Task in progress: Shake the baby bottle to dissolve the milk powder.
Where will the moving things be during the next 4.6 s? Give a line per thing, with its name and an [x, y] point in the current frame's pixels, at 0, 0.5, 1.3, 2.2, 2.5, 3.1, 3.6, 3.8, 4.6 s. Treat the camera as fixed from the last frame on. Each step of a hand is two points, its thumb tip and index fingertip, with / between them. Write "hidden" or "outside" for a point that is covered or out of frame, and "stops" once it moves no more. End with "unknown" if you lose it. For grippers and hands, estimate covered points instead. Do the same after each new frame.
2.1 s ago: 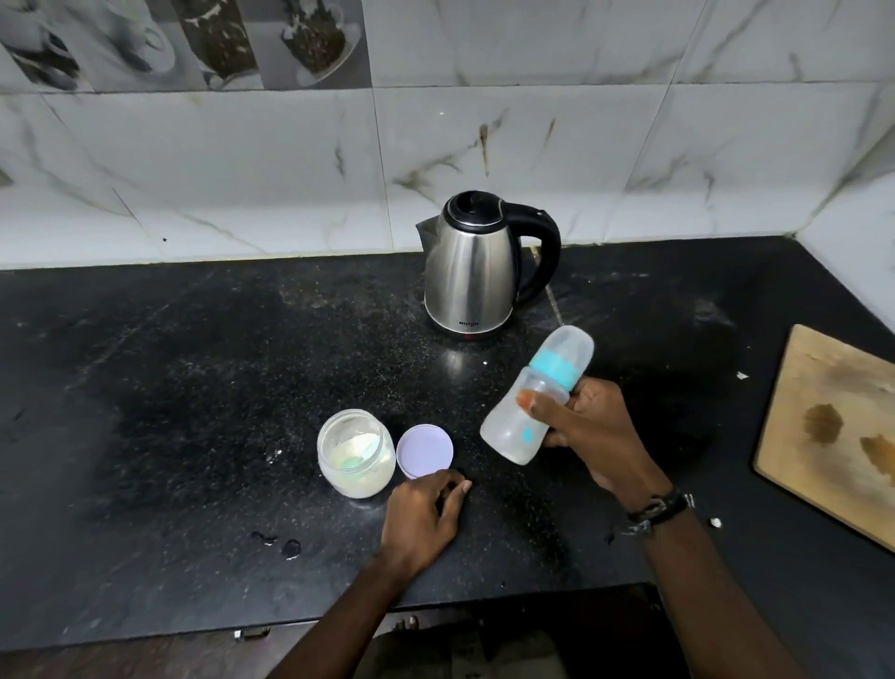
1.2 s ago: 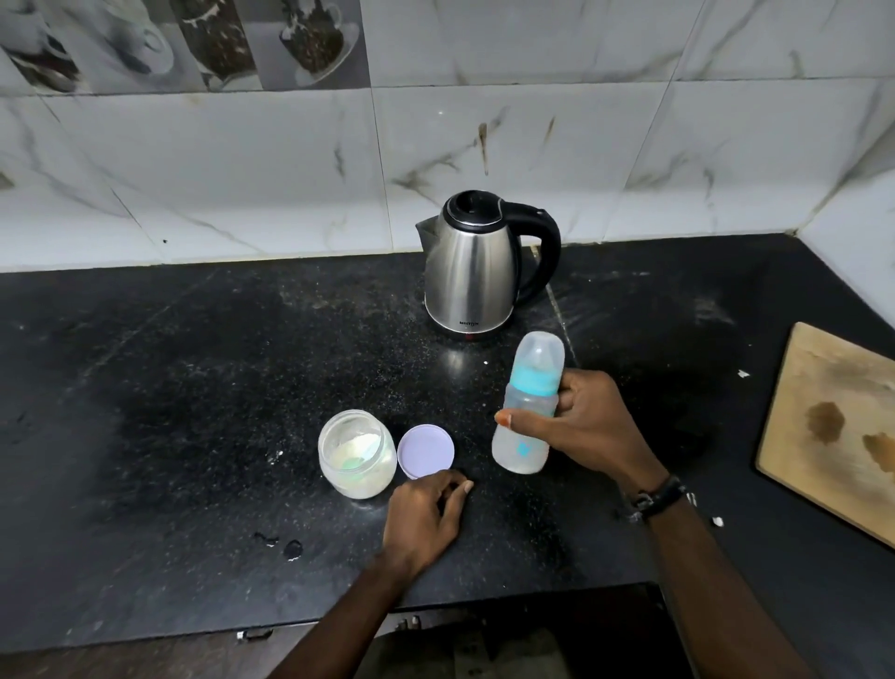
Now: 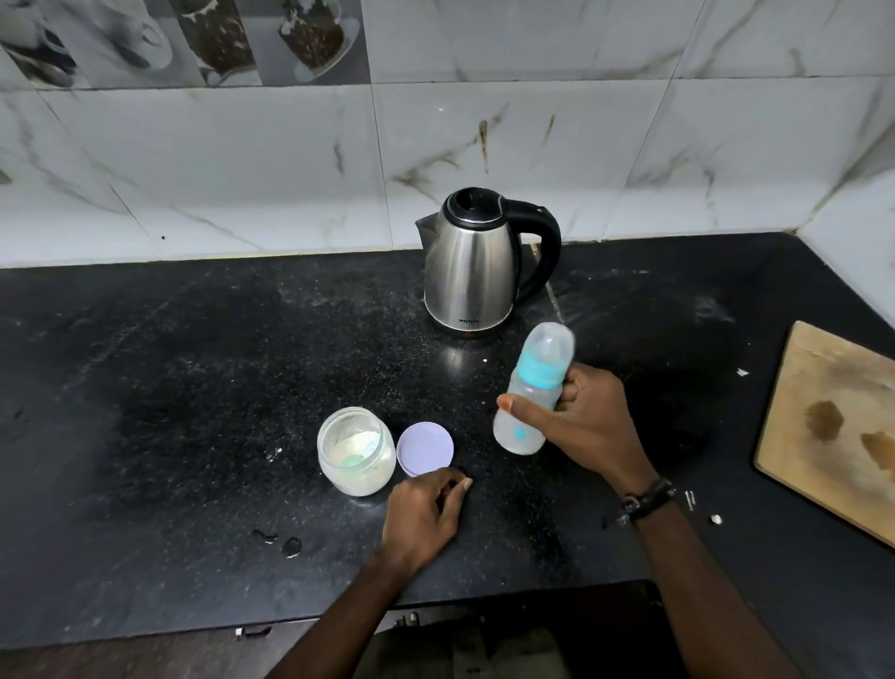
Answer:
right hand: [507, 397]/[520, 385] [510, 394]/[525, 382] [514, 390]/[519, 374] [495, 396]/[523, 381] [491, 418]/[516, 390] [486, 420]/[509, 399] [493, 428]/[511, 403] [492, 430]/[516, 405] [506, 422]/[525, 402]

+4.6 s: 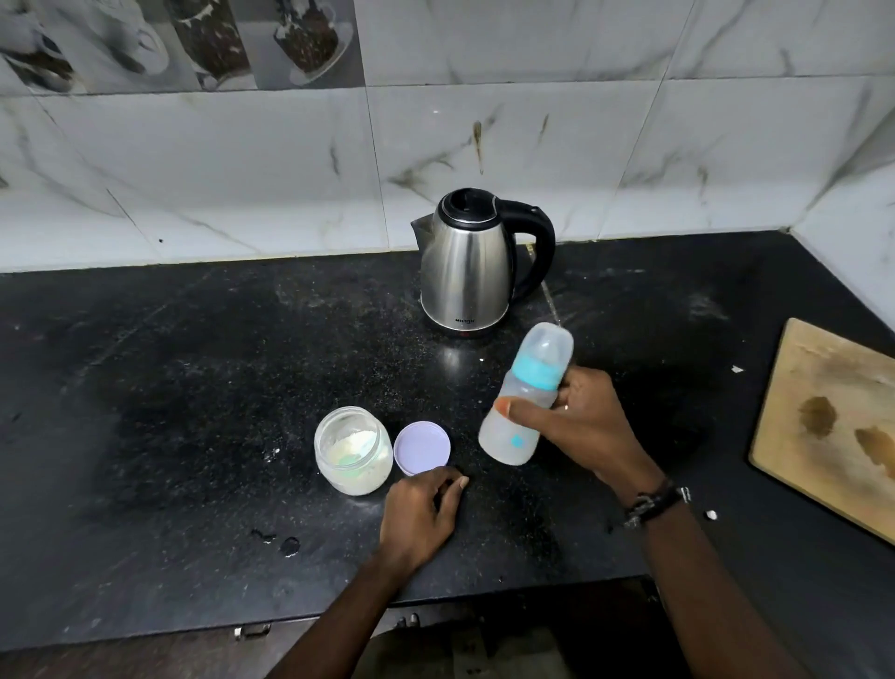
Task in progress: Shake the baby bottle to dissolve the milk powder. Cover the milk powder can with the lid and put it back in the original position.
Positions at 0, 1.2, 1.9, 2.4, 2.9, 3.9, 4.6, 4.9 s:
baby bottle with turquoise collar: [527, 393] [527, 357] [497, 331] [495, 338] stops
clear milk powder jar: [354, 452] [354, 452] [354, 452] [354, 452] [354, 452] [354, 452] [356, 452] [395, 448]
round lavender lid: [422, 448] [422, 448] [422, 448] [422, 448] [422, 448] [425, 443] [401, 399] [413, 402]
left hand: [461, 478]/[461, 481] [460, 477]/[461, 480] [459, 473]/[459, 476] [459, 473]/[460, 475] [441, 467]/[443, 475] [366, 495]/[322, 487] [400, 476]/[335, 426] [432, 481]/[361, 409]
right hand: [501, 419]/[519, 399] [499, 370]/[519, 345] [477, 345]/[501, 320] [474, 357]/[502, 328] [500, 380]/[520, 356] [409, 467]/[417, 405] [384, 420]/[422, 394] [415, 432]/[447, 424]

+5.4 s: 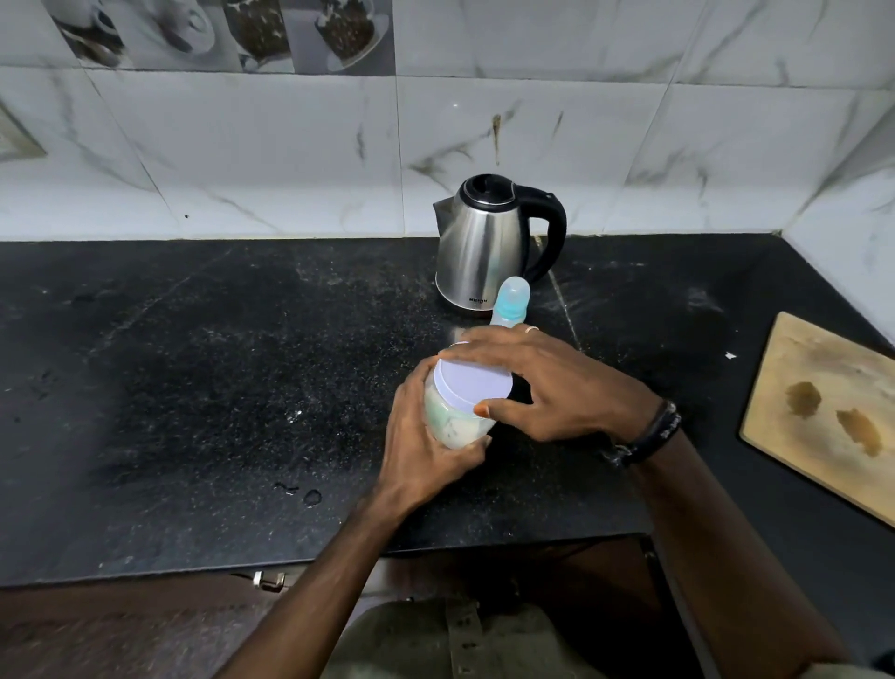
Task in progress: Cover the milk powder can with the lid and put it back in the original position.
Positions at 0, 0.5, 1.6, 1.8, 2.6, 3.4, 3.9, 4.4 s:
clear milk powder jar: [460, 409] [473, 418] [481, 420] [475, 418] [453, 407] [441, 357] [457, 321] [459, 316]
round lavender lid: [473, 379] [488, 390] [496, 394] [482, 388] [459, 385] [443, 334] [457, 303] [458, 299]
left hand: [483, 438]/[437, 359] [499, 450]/[461, 378] [513, 448]/[470, 368] [509, 447]/[463, 367] [487, 439]/[437, 369] [476, 376]/[417, 332] [483, 347]/[435, 305] [487, 346]/[439, 301]
right hand: [478, 406]/[444, 346] [451, 372]/[516, 384] [478, 434]/[468, 354] [466, 422]/[463, 359] [435, 406]/[457, 353] [480, 354]/[493, 347] [485, 373]/[497, 366] [488, 373]/[498, 364]

